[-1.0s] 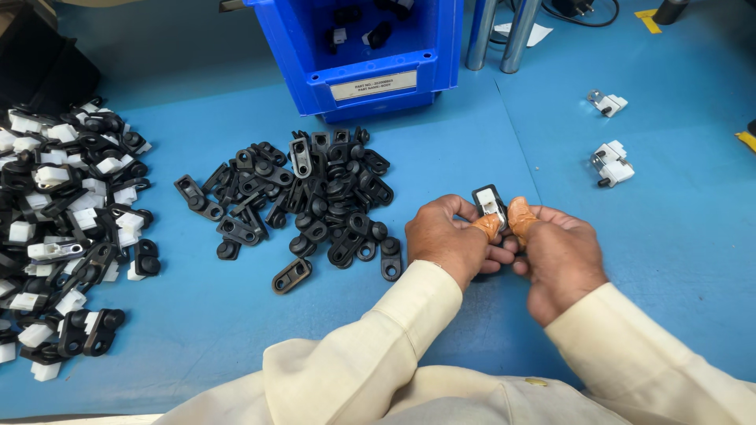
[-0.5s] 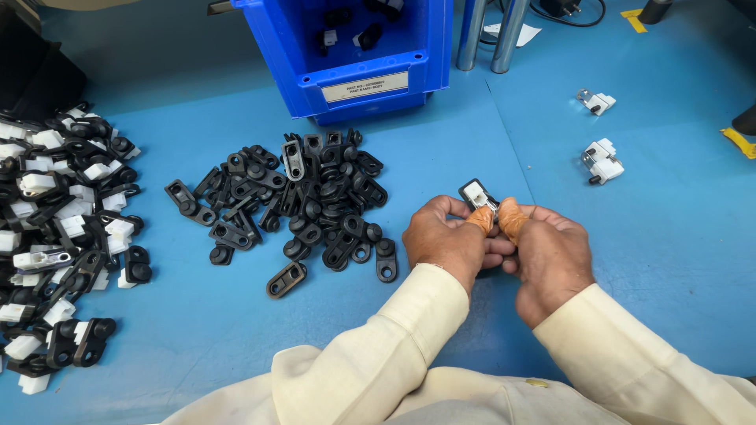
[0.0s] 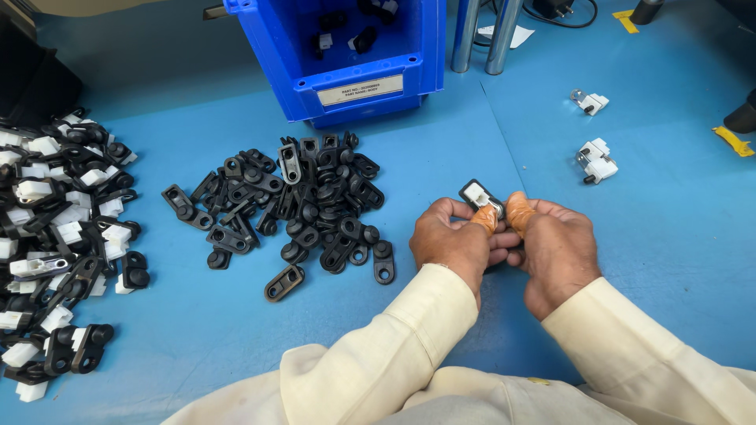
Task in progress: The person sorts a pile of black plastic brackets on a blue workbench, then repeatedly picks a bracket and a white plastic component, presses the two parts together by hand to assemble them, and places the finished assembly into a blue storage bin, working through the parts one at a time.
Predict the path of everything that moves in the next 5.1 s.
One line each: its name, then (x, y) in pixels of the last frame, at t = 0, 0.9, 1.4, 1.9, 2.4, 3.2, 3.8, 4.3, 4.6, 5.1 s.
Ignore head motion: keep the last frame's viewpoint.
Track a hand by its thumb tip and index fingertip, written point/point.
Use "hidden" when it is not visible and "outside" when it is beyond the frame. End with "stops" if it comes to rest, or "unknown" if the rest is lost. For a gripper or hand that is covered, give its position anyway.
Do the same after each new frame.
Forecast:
black bracket with white switch assembly: (481, 199) (485, 204) (495, 206) (496, 199) (491, 210) (420, 89) hidden hidden hidden hidden
black plastic bracket: (383, 262) (383, 262) (383, 262) (383, 262) (383, 262) (399, 241) (411, 224) (443, 244) (451, 247) (451, 250)
white plastic switch: (593, 150) (593, 150) (593, 150) (593, 150) (593, 150) (593, 150) (593, 150) (593, 150) (593, 150) (634, 144)
left hand: (488, 214)/(480, 214) (486, 209)/(484, 199) (497, 216)/(488, 217) (490, 211)/(491, 212) (503, 215)/(485, 201) (396, 232)/(389, 219) (386, 254)/(381, 246) (435, 249)/(436, 235) (441, 251)/(442, 234) (436, 254)/(433, 236)
right hand: (519, 208)/(506, 207) (519, 198)/(509, 208) (518, 191)/(508, 213) (522, 202)/(511, 213) (519, 205)/(505, 197) (449, 99)/(439, 110) (416, 249)/(418, 212) (469, 239)/(458, 226) (598, 181)/(605, 154) (596, 195)/(608, 169)

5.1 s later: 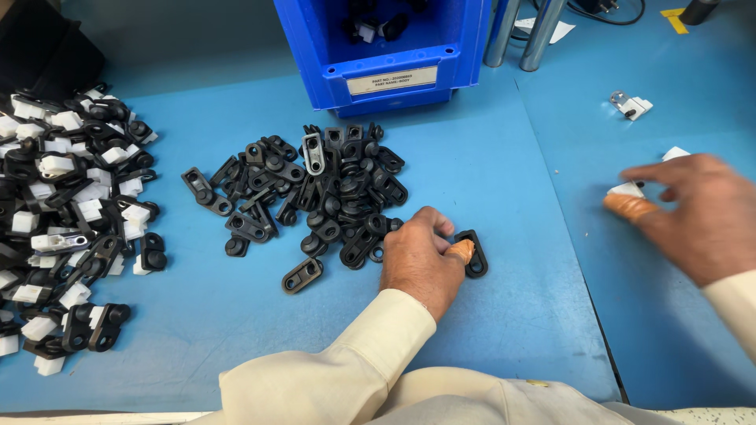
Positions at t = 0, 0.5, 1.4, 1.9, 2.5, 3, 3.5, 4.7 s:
black plastic bracket: (472, 254) (477, 255) (507, 246) (508, 251) (503, 252) (509, 253) (509, 253) hidden
white plastic switch: (627, 191) (557, 199) (516, 227) (511, 228) (505, 236) (505, 228) (509, 232) (514, 238)
left hand: (454, 255)/(451, 236) (466, 254)/(455, 244) (490, 245)/(482, 248) (486, 241)/(475, 244) (479, 228)/(487, 236) (483, 242)/(482, 246) (482, 244)/(478, 245) (490, 249)/(480, 252)
right hand: (624, 204)/(640, 178) (573, 217)/(566, 179) (522, 242)/(526, 212) (516, 240)/(513, 215) (533, 252)/(504, 219) (511, 238)/(504, 215) (510, 244)/(504, 226) (515, 256)/(511, 227)

